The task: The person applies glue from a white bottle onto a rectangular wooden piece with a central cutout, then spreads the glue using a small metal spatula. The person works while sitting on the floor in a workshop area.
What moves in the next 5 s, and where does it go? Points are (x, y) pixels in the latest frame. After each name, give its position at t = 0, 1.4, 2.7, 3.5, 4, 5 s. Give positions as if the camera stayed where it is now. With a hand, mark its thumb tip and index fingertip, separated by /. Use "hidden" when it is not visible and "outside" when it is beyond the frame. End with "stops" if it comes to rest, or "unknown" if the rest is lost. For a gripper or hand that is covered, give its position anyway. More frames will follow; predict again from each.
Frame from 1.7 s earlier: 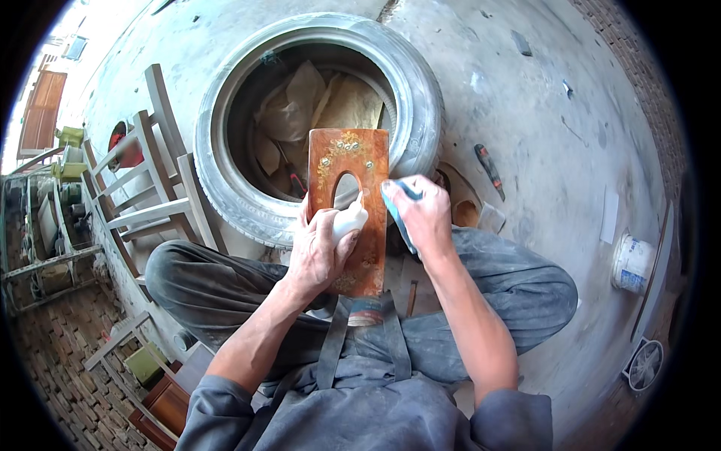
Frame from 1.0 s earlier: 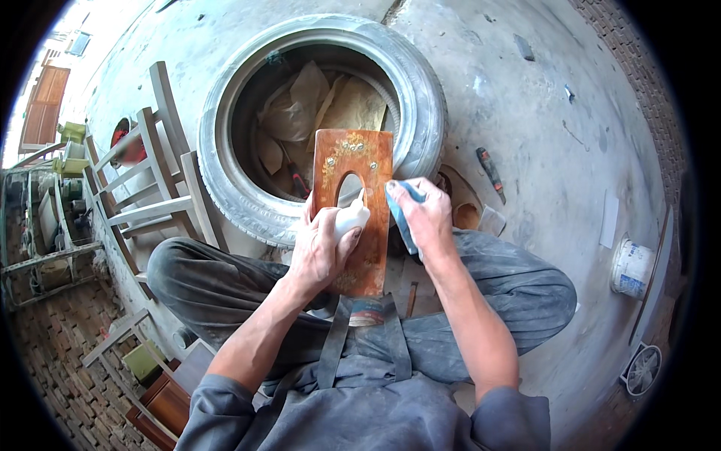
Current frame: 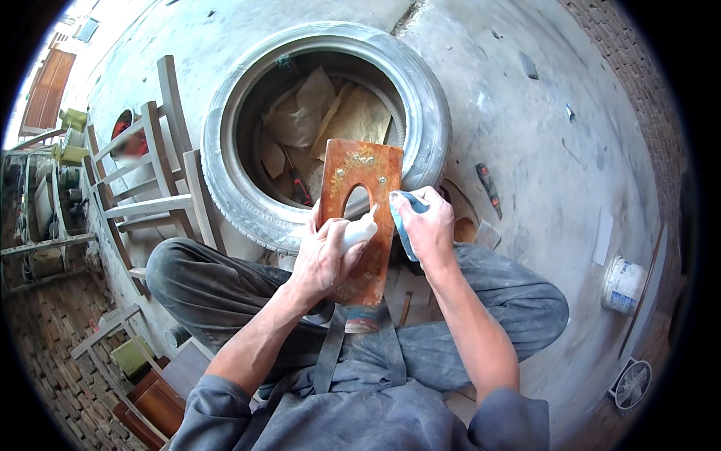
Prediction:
blue sandpaper piece: (403, 223) (404, 224) (408, 215) (401, 254) (406, 233) (502, 233)
right hand: (395, 192)/(403, 198) (398, 195)/(399, 200) (399, 190)/(401, 193) (394, 220)/(398, 229) (397, 202)/(402, 213) (494, 217)/(495, 216)

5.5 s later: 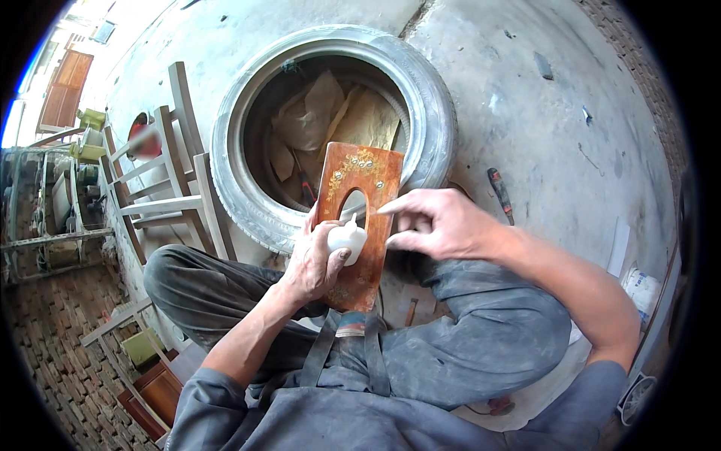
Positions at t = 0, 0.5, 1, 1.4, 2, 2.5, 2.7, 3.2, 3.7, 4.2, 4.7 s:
wooden tissue box with oval cutout and floral inlay: (355, 223) (352, 221) (339, 212) (357, 223) (357, 218) (358, 215) (358, 216) (358, 216) (358, 218) (355, 214) (355, 213)
white glue bottle: (347, 242) (333, 244) (323, 241) (370, 248) (384, 264) (387, 258) (388, 255) (389, 256) (368, 241) stops
small metal spatula with yellow handle: hidden hidden hidden hidden (534, 246) (490, 213) (489, 213) (482, 217) (473, 189) (454, 180) (452, 181)
left hand: (349, 251)/(340, 221) (335, 251)/(325, 226) (322, 250)/(310, 225) (372, 257)/(365, 229) (388, 276)/(392, 248) (395, 271)/(388, 244) (397, 267)/(391, 241) (398, 266)/(390, 242) (368, 249)/(357, 224) (361, 248)/(350, 227) (364, 248)/(351, 227)
right hand: (396, 245)/(387, 215) (484, 170)/(482, 162) (434, 280)/(442, 282) (450, 283)/(456, 284) (523, 234)/(511, 232) (478, 207)/(458, 211) (477, 207)/(465, 211) (473, 210)/(461, 215) (470, 181)/(456, 185) (441, 177)/(431, 179) (440, 180)/(429, 181)

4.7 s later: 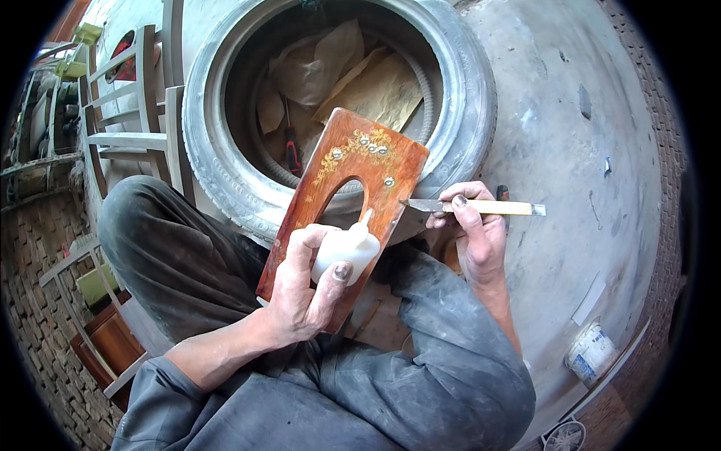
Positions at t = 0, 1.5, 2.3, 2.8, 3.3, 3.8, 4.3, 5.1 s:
white glue bottle: (346, 254) (346, 251) (359, 266) (365, 286) (365, 287) (346, 263) (338, 248) (339, 247)
small metal spatula with yellow handle: (473, 206) (470, 209) (492, 218) (496, 254) (494, 256) (480, 235) (465, 228) (464, 227)
left hand: (345, 266)/(334, 234) (345, 265)/(333, 231) (366, 281)/(361, 243) (376, 300)/(381, 261) (374, 300)/(385, 264) (345, 273)/(337, 239) (334, 256)/(324, 220) (335, 257)/(325, 219)
right hand: (460, 200)/(445, 196) (464, 204)/(451, 197) (483, 211)/(472, 203) (482, 245)/(464, 249) (479, 248)/(461, 254) (482, 230)/(463, 227) (455, 225)/(440, 214) (459, 223)/(442, 211)

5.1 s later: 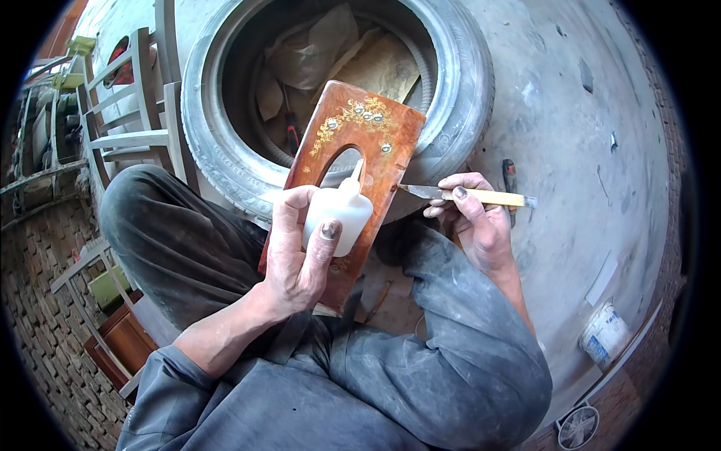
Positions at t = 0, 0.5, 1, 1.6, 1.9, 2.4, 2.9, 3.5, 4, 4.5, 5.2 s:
small metal spatula with yellow handle: (467, 195) (465, 196) (463, 202) (452, 220) (450, 220) (449, 219) (450, 219) (447, 219) (467, 264) (421, 278) (420, 278)
right hand: (462, 191)/(444, 181) (459, 191)/(442, 182) (457, 199)/(439, 192) (439, 222)/(425, 217) (438, 221)/(422, 217) (440, 219)/(426, 214) (442, 219)/(428, 214) (436, 218)/(423, 214) (449, 243)/(420, 212) (427, 246)/(374, 226) (413, 246)/(368, 237)

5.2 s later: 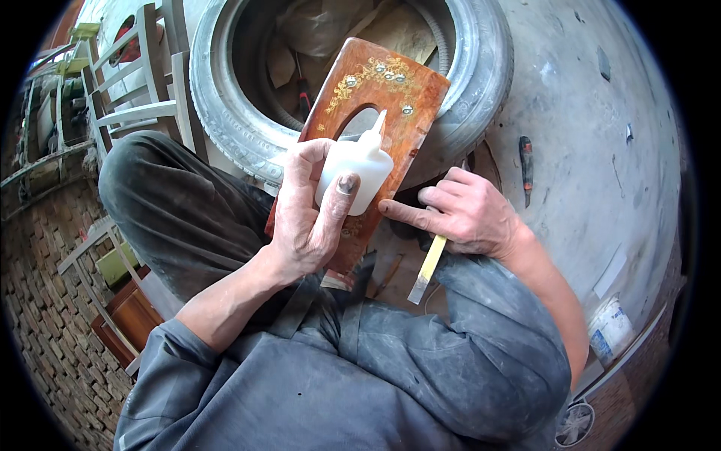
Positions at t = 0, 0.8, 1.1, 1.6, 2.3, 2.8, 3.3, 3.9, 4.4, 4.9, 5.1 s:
white glue bottle: (355, 174) (372, 214) (365, 211) (368, 212) (352, 183) (355, 184) (352, 183) (327, 174) (334, 178) (343, 182) (347, 182)
small metal spatula with yellow handle: (436, 248) (526, 179) (521, 183) (518, 187) (471, 189) (473, 187) (473, 186) (478, 180) (482, 170) (479, 163) (484, 164)
left hand: (349, 180)/(337, 146) (384, 223)/(379, 192) (379, 221)/(374, 188) (384, 221)/(379, 189) (345, 187)/(331, 159) (353, 190)/(339, 159) (349, 187)/(335, 157) (314, 170)/(312, 147) (320, 177)/(315, 152) (334, 185)/(321, 157) (335, 183)/(326, 156)
right hand: (429, 214)/(382, 201) (515, 172)/(506, 163) (509, 166)/(483, 176) (503, 175)/(475, 178) (457, 193)/(437, 184) (457, 190)/(438, 183) (460, 187)/(440, 180) (459, 180)/(435, 179) (469, 167)/(441, 160) (467, 158)/(445, 151) (479, 158)/(454, 151)

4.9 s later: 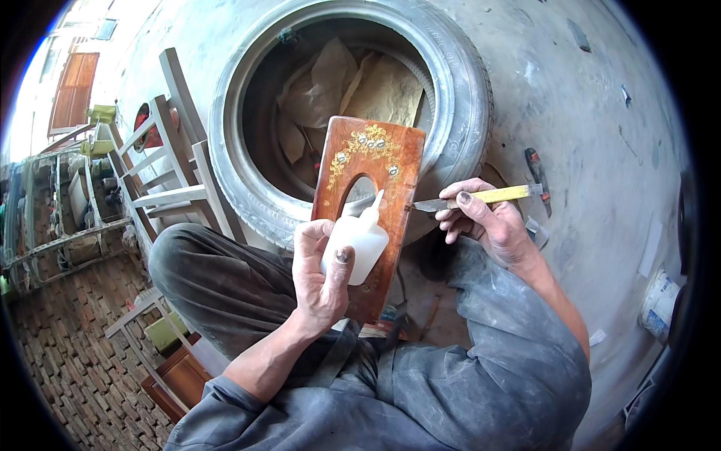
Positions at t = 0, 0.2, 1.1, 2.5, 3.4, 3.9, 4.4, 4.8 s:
wooden tissue box with oval cutout and floral inlay: (363, 212) (367, 214) (382, 239) (383, 240) (378, 233) (350, 230) (367, 225) (339, 229)
white glue bottle: (355, 247) (358, 246) (326, 232) (566, 236) hidden hidden hidden hidden
small metal spatula with yellow handle: (478, 198) (483, 198) (490, 203) (575, 246) hidden hidden hidden hidden
left hand: (346, 251)/(334, 228) (347, 250)/(338, 227) (298, 228)/(317, 209) (354, 270)/(318, 216) (365, 257)/(341, 205) (334, 240)/(334, 204) (340, 228)/(343, 206) (352, 246)/(337, 216)
right hand: (464, 198)/(445, 196) (475, 194)/(453, 194) (485, 210)/(443, 183) (563, 244)/(570, 241) (544, 265)/(547, 261) (550, 270)/(552, 265) (564, 279)/(564, 271) (663, 294)/(675, 258)

